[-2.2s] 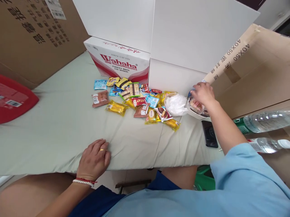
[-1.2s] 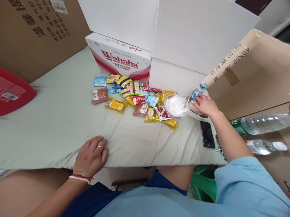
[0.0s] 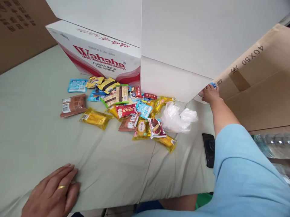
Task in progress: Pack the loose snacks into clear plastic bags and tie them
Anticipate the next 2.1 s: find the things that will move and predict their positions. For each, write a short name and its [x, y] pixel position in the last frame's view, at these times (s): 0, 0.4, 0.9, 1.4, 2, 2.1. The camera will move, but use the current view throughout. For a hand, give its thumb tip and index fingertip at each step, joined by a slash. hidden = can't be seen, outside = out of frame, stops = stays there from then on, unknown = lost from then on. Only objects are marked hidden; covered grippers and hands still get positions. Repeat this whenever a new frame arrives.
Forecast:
clear plastic bag: hidden hidden [200, 115] [114, 196] [104, 211] [109, 209]
folded clear plastic bag: hidden hidden [201, 108] [142, 161] [162, 153] [162, 153]
folded clear plastic bag: hidden hidden [200, 110] [139, 165] [123, 179] [124, 179]
left hand: [77, 186]/[78, 167] [76, 182]/[85, 167] [76, 181]/[81, 173] outside/[109, 184] [93, 214]/[102, 199] [98, 212]/[106, 196]
right hand: [201, 98]/[201, 87] [207, 99]/[205, 96] [204, 124]/[208, 125] outside/[118, 213] [115, 211]/[125, 204] [121, 206]/[129, 199]

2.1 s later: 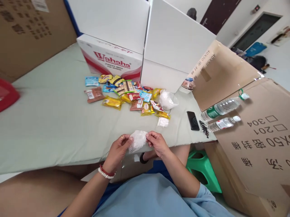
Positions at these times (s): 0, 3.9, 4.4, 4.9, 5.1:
clear plastic bag: [138, 140] hidden hidden [130, 131] [130, 130]
folded clear plastic bag: [138, 140] [175, 128] stops
right hand: [146, 135]/[147, 139] [182, 75]/[183, 73] [180, 76]/[182, 76] [192, 81]/[191, 81] [183, 102]/[182, 102]

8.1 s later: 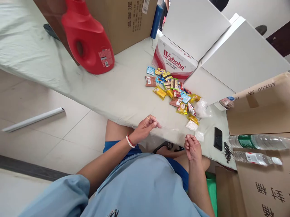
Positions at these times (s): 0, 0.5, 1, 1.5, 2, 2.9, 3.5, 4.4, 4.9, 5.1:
clear plastic bag: [173, 133] [168, 130] [167, 130] [156, 134] [168, 128] [165, 124] [163, 126] [161, 123] stops
red snack packet: [177, 94] [177, 94] [177, 94] [177, 94] [177, 94] [177, 94] [177, 94] [177, 94] [175, 95] [183, 93]
left hand: [158, 122]/[156, 124] [163, 125]/[162, 125] [163, 124]/[163, 124] [151, 112]/[145, 115] [163, 110]/[163, 109] [154, 110]/[148, 111] [146, 120]/[150, 123] [149, 117]/[153, 111] stops
right hand: [187, 135]/[188, 137] [174, 133]/[175, 131] [166, 141]/[171, 127] [195, 137]/[197, 137] [172, 127]/[171, 127] unknown

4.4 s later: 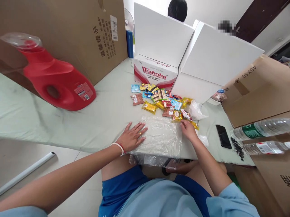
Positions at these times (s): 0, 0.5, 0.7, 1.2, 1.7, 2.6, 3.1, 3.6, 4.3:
clear plastic bag: [159, 140] [159, 141] [160, 140] [159, 139] [159, 139] [153, 143] [153, 142] [156, 145] [160, 140]
green-edged cereal bar packets: [159, 95] [159, 95] [159, 95] [157, 96] [155, 98] [155, 133] [157, 134] [157, 136] [161, 136]
red snack packet: [167, 104] [165, 106] [173, 101] [184, 107] stops
left hand: [145, 138]/[148, 129] [144, 138]/[148, 129] [145, 139]/[148, 129] [144, 139]/[148, 129] [144, 139]/[147, 129] [146, 139]/[149, 127] [146, 139]/[148, 128] [143, 136]/[145, 127] [130, 155]/[143, 147]
right hand: [182, 124]/[180, 122] [168, 110]/[165, 101] [172, 103]/[172, 103] [158, 96]/[164, 94] [160, 100]/[155, 95] [157, 140]/[155, 127] [159, 139]/[158, 130] [161, 141]/[158, 132] [173, 166]/[165, 155]

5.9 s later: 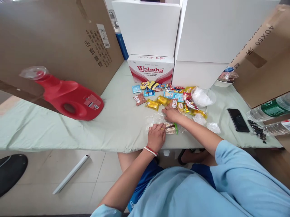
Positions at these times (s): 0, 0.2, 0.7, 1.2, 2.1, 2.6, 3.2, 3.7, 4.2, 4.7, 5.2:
clear plastic bag: [163, 125] [164, 124] [165, 129] [164, 129] [170, 128] [170, 129] [171, 129] [165, 129] [174, 133] [222, 109] [222, 92]
green-edged cereal bar packets: [169, 128] [168, 127] [163, 130] [162, 130] [170, 128] [169, 129] [169, 129] [165, 129] [174, 133] [222, 109] [222, 91]
left hand: [165, 130]/[167, 126] [165, 129]/[166, 127] [156, 129]/[161, 128] [145, 129]/[149, 130] [167, 135]/[170, 131] [168, 137]/[170, 130] [169, 140]/[172, 130] [164, 135]/[167, 129] [173, 136]/[175, 130] [165, 133]/[166, 127] [159, 132]/[162, 128]
right hand: [166, 116]/[163, 112] [166, 116]/[164, 115] [167, 130]/[160, 129] [166, 135]/[162, 135] [182, 126]/[177, 125] [183, 128]/[184, 128] [184, 124]/[185, 125] [168, 126]/[166, 127] [180, 126]/[177, 127] [229, 110]/[230, 108] [224, 90]/[228, 91]

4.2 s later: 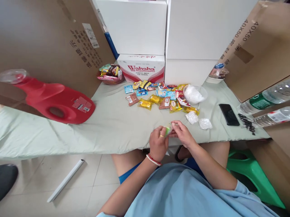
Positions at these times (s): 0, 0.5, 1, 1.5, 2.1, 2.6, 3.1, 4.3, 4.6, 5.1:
clear plastic bag: [168, 131] [214, 105] [214, 88] [214, 85] [214, 85] [214, 85] [214, 85] [214, 85] [214, 85] hidden
green-edged cereal bar packets: [168, 131] [214, 105] [214, 88] [214, 85] [214, 85] [214, 85] [214, 85] [214, 85] [214, 85] hidden
pink ribbed plastic bowl: [111, 78] [111, 78] [111, 78] [111, 78] [111, 78] [111, 83] [124, 100] [165, 125] [184, 119] [223, 90]
bunch of assorted snack packets: [110, 72] [110, 72] [110, 72] [110, 72] [110, 72] [108, 77] [122, 94] [153, 85] stops
left hand: [165, 134]/[167, 128] [158, 132]/[159, 126] [153, 131]/[155, 127] [153, 132]/[155, 128] [123, 96]/[123, 93] [120, 87]/[118, 85] [127, 109]/[125, 109] [149, 126]/[160, 122] [162, 127]/[165, 124] [186, 136]/[190, 128]
right hand: [172, 124]/[170, 125] [219, 105]/[220, 104] [215, 87]/[219, 87] [208, 86]/[206, 87] [184, 141]/[180, 130] [185, 138]/[181, 128] [185, 137]/[181, 130] [205, 148]/[190, 126] [209, 138]/[203, 133] [219, 99]/[216, 96]

